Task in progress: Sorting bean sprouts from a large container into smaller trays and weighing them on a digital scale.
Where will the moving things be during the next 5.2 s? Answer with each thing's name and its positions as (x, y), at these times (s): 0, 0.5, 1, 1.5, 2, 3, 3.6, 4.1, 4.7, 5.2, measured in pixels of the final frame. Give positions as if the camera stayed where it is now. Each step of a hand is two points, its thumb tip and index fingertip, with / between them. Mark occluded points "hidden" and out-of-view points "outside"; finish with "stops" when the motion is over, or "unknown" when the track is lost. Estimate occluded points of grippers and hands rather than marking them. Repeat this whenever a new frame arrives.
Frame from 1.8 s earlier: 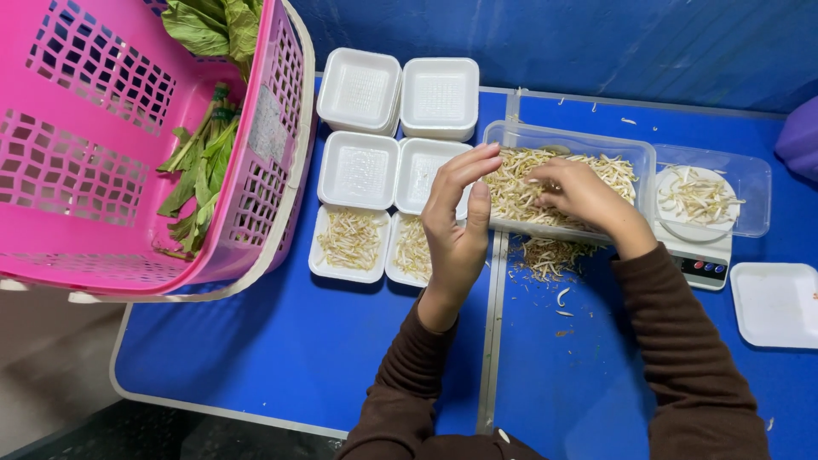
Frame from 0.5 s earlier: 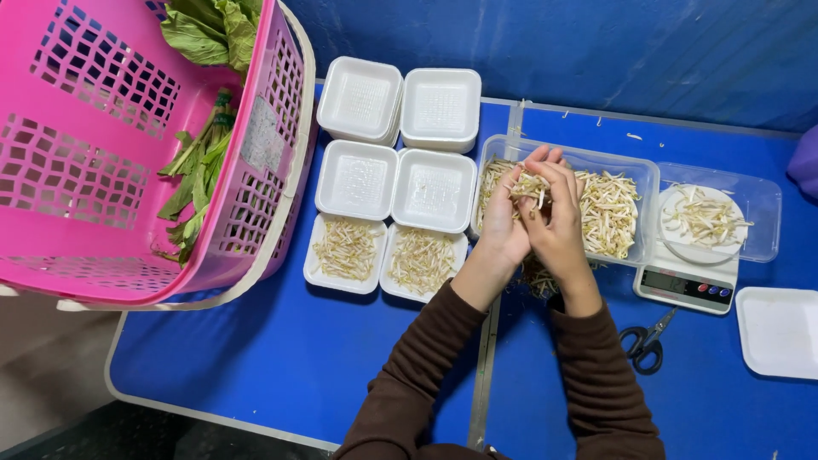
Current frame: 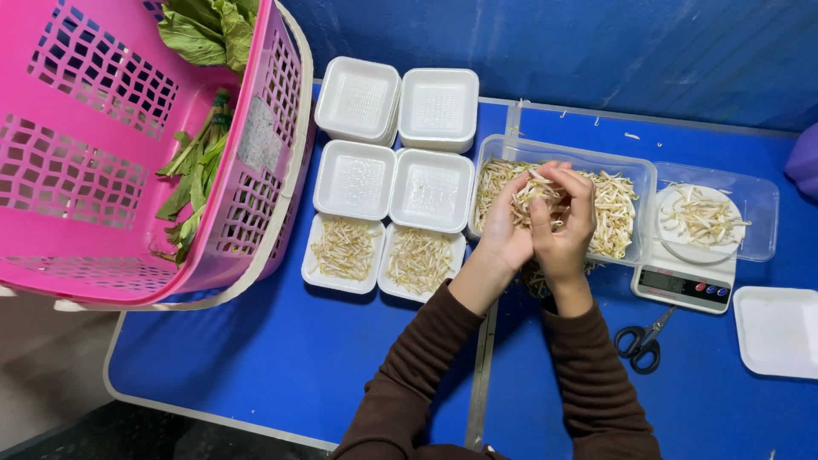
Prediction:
right hand: (535, 197)/(549, 170) (560, 204)/(582, 179) (596, 198)/(610, 176) (575, 197)/(580, 183) (581, 191)/(582, 177) (560, 207)/(547, 206) (547, 245)/(550, 230) (537, 236)/(536, 227) (554, 224)/(547, 220) (535, 231)/(532, 229)

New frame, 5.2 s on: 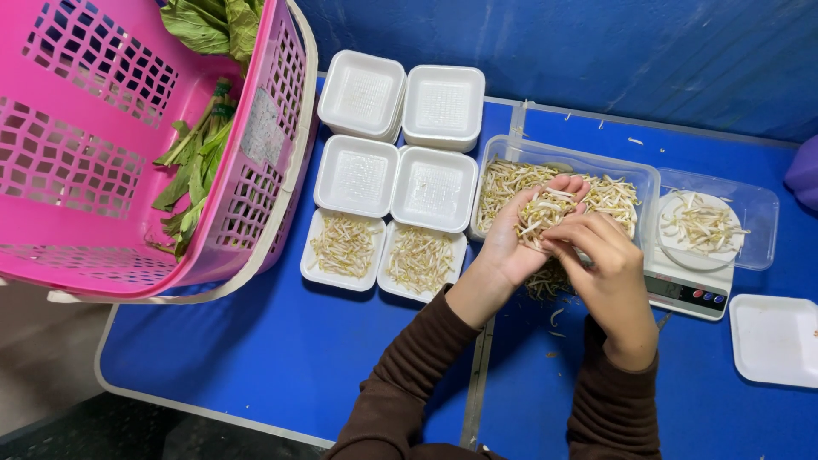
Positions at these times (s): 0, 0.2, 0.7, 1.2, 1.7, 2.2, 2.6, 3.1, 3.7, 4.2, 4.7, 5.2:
handful of bean sprouts: (543, 216) (541, 215) (555, 219) (555, 220) (558, 222) (559, 222) (562, 223) (567, 230) (562, 229) (563, 228) (564, 228) (588, 232)
left hand: (541, 188)/(568, 177) (537, 186)/(564, 174) (564, 202)/(563, 161) (562, 213)/(565, 159) (538, 181)/(570, 160) (528, 177)/(570, 161) (561, 215)/(570, 162) (550, 187)/(575, 163) (510, 183)/(565, 158) (550, 200)/(568, 157) (588, 208)/(605, 186) (595, 211)/(602, 178)
right hand: (543, 236)/(540, 234) (555, 234)/(549, 232) (636, 199)/(631, 177) (601, 190)/(595, 177) (612, 221)/(604, 211) (616, 231)/(605, 221) (611, 231)/(599, 223) (600, 230)/(588, 222) (593, 230)/(581, 223) (585, 229)/(573, 222) (575, 226)/(564, 219) (584, 206)/(571, 192)

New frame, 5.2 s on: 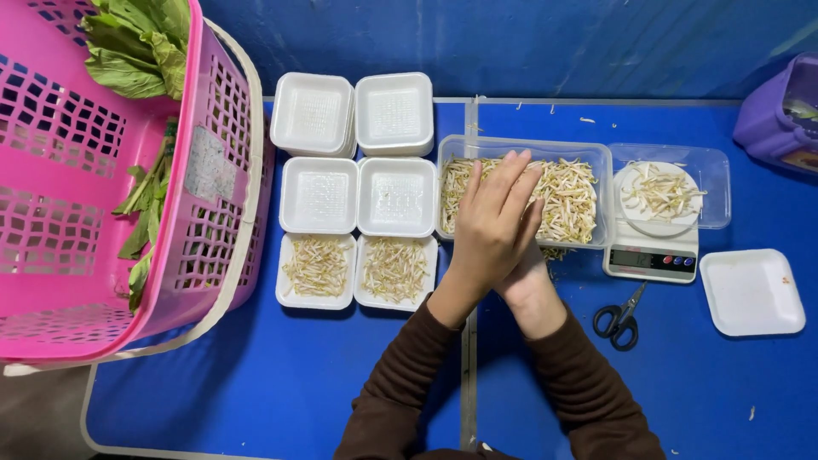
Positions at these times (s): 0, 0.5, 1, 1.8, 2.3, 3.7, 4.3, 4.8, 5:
handful of bean sprouts: (554, 216) (580, 218) (687, 189) (660, 193) stops
left hand: (541, 198)/(541, 167) (518, 201)/(526, 175) (529, 195)/(536, 178) (522, 193)/(532, 174) stops
right hand: (541, 193)/(526, 181) (586, 194)/(576, 178) (785, 151)/(752, 136) outside/(809, 130) (684, 200)/(678, 173) (702, 176)/(697, 174) (704, 171)/(700, 172) (710, 167)/(706, 167) (710, 166)/(706, 165)

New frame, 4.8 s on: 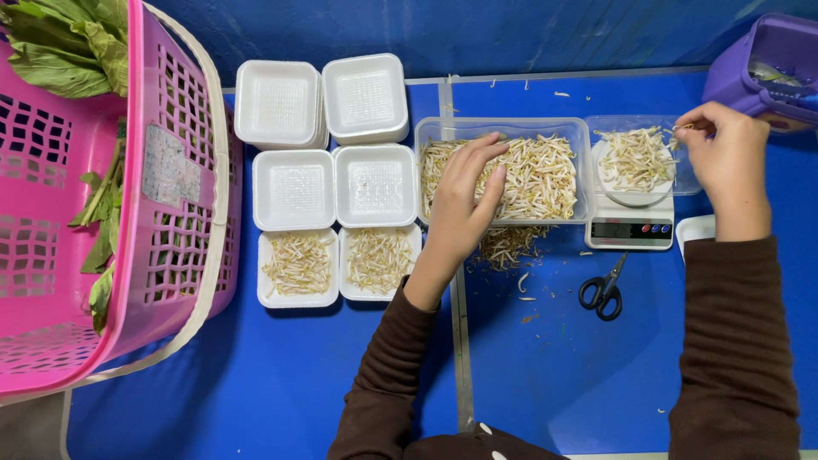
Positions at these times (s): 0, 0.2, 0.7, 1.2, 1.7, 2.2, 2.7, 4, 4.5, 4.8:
left hand: (501, 169)/(509, 148) (502, 170)/(509, 149) (501, 171)/(510, 149) (501, 171)/(510, 149) (502, 171)/(508, 149) (501, 170)/(507, 148) (495, 172)/(502, 148) (265, 204)/(245, 193) (260, 200)/(248, 180) (244, 210)/(228, 176)
right hand: (682, 128)/(678, 129) (682, 128)/(678, 127) (682, 126)/(679, 127) (685, 121)/(683, 119) (681, 120)/(680, 120) (682, 120)/(675, 120) (566, 171)/(559, 142) unknown

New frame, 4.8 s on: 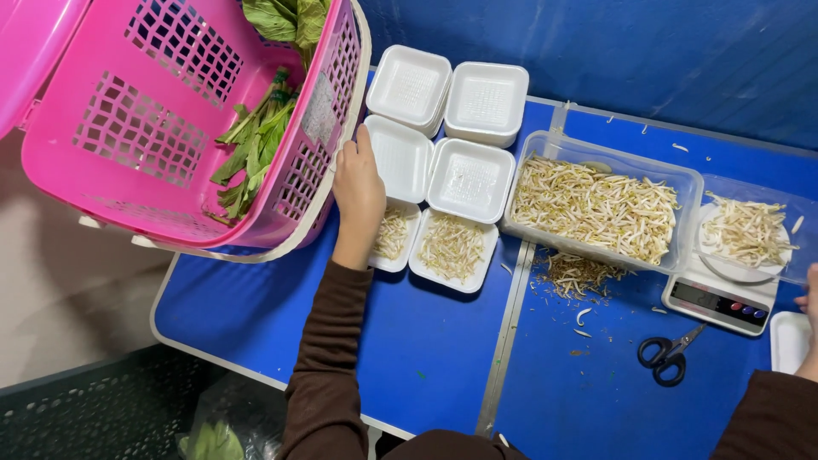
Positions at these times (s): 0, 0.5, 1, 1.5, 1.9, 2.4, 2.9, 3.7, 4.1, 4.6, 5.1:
shallow clear plastic container: (762, 230) (764, 230) (793, 220) (794, 277) (608, 322) (590, 328) (577, 334) (577, 308) (539, 319) (492, 328) (498, 325)
white square foam tray: (396, 158) (446, 184) (490, 215) (517, 274) (519, 328) (519, 327) (526, 324) (530, 307) (527, 305) (532, 305) (533, 309)
handful of bean sprouts: (749, 233) (751, 230) (786, 222) (807, 283) (615, 319) (596, 323) (569, 324) (537, 306) (539, 299) (530, 303) (531, 308)
left hand: (361, 164)/(360, 131) (398, 190)/(392, 157) (446, 216)/(442, 182) (479, 282)/(467, 229) (489, 348)/(488, 293) (500, 351)/(494, 292) (509, 351)/(500, 293) (515, 336)/(494, 281) (515, 332)/(491, 278) (513, 331)/(498, 283) (512, 335)/(500, 289)

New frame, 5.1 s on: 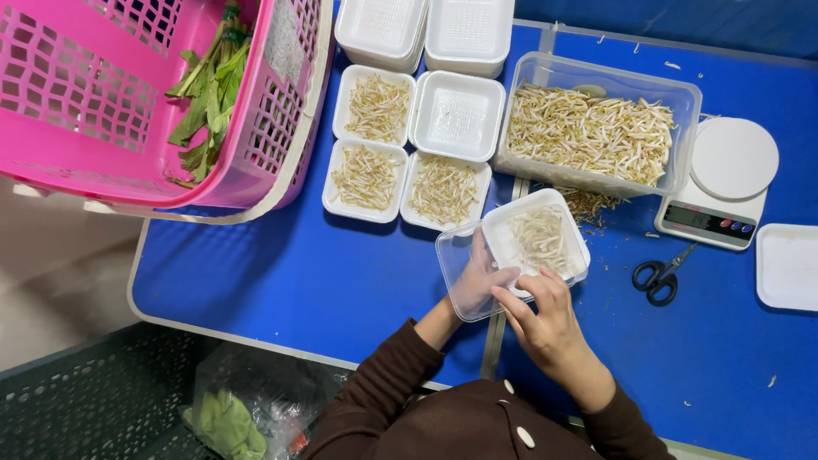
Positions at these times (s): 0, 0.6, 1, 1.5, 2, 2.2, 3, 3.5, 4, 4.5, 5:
shallow clear plastic container: (511, 256) (524, 258) (801, 191) outside outside (785, 146) (756, 140) stops
right hand: (504, 299)/(498, 289) (526, 297)/(517, 288) outside outside outside outside (795, 185)/(796, 165) (793, 187)/(793, 166) outside outside (683, 216)/(676, 205)

